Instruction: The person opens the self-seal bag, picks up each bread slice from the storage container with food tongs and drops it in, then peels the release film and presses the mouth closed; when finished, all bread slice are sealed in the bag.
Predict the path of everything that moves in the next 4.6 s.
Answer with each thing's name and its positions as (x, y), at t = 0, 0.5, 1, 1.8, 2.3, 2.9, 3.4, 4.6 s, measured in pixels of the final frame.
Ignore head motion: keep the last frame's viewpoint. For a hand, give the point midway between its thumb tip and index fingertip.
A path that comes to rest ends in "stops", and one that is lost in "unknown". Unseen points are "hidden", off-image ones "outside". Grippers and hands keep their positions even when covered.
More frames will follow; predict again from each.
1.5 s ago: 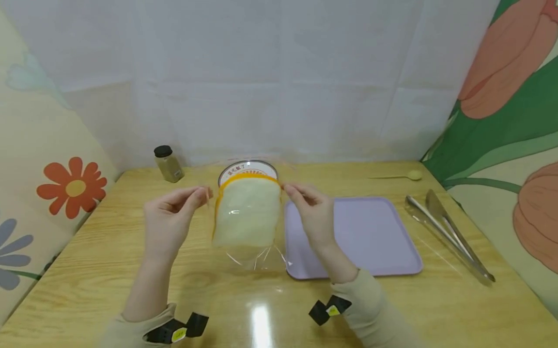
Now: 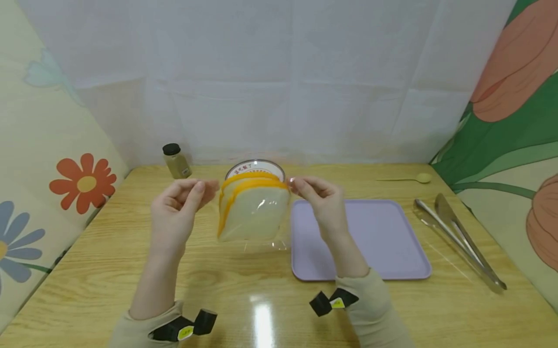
clear self-seal bag with bread slices: (253, 207) (250, 211) (249, 214) (249, 229) stops
left hand: (191, 184) (191, 183) (193, 182) (197, 190) (197, 188) (208, 189) stops
right hand: (276, 181) (270, 184) (270, 186) (272, 198) (277, 194) (233, 182) (209, 188) (211, 194)

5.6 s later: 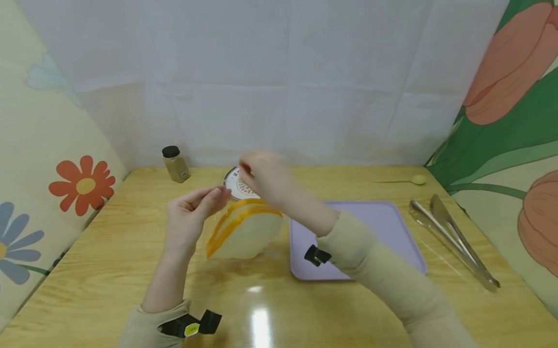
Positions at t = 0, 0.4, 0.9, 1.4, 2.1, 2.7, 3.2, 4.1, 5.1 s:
clear self-seal bag with bread slices: (246, 226) (242, 220) (243, 221) (242, 219) (235, 222) (235, 225) (234, 223) (234, 224) (250, 220)
thin release film strip: hidden (260, 170) (297, 167) (330, 175) (373, 193) (306, 274) (260, 293) (266, 303) (266, 303)
left hand: (205, 189) (201, 185) (196, 182) (193, 181) (192, 180) (194, 182) (193, 181) (193, 181) (185, 186)
right hand: (226, 170) (255, 156) (305, 149) (352, 160) (374, 172) (279, 256) (228, 276) (271, 218) (270, 186)

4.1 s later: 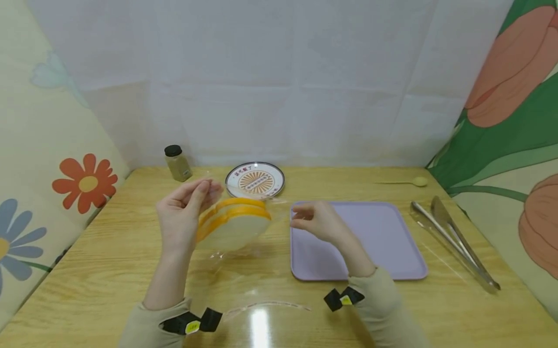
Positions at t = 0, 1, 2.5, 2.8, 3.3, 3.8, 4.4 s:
clear self-seal bag with bread slices: (235, 223) (251, 220) (259, 230) (259, 231) (259, 233) (258, 231) (258, 226)
left hand: (195, 180) (187, 185) (191, 205) (192, 209) (191, 208) (190, 204) (193, 193)
right hand: (272, 218) (271, 186) (283, 193) (285, 194) (286, 196) (279, 193) (281, 190)

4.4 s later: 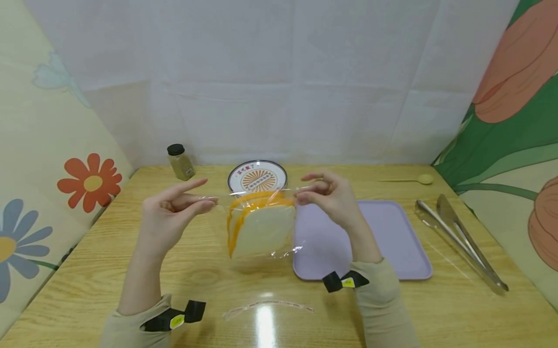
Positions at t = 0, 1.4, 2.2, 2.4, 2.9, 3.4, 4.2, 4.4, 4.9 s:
clear self-seal bag with bread slices: (260, 225) (253, 235) (244, 238) (243, 238) (239, 237) (238, 235) (239, 234) (245, 235) (247, 244)
left hand: (194, 193) (201, 207) (198, 206) (194, 205) (186, 205) (183, 206) (179, 205) (183, 206) (192, 204)
right hand: (283, 190) (284, 212) (208, 211) (208, 210) (213, 207) (234, 209) (258, 201) (263, 194) (262, 199)

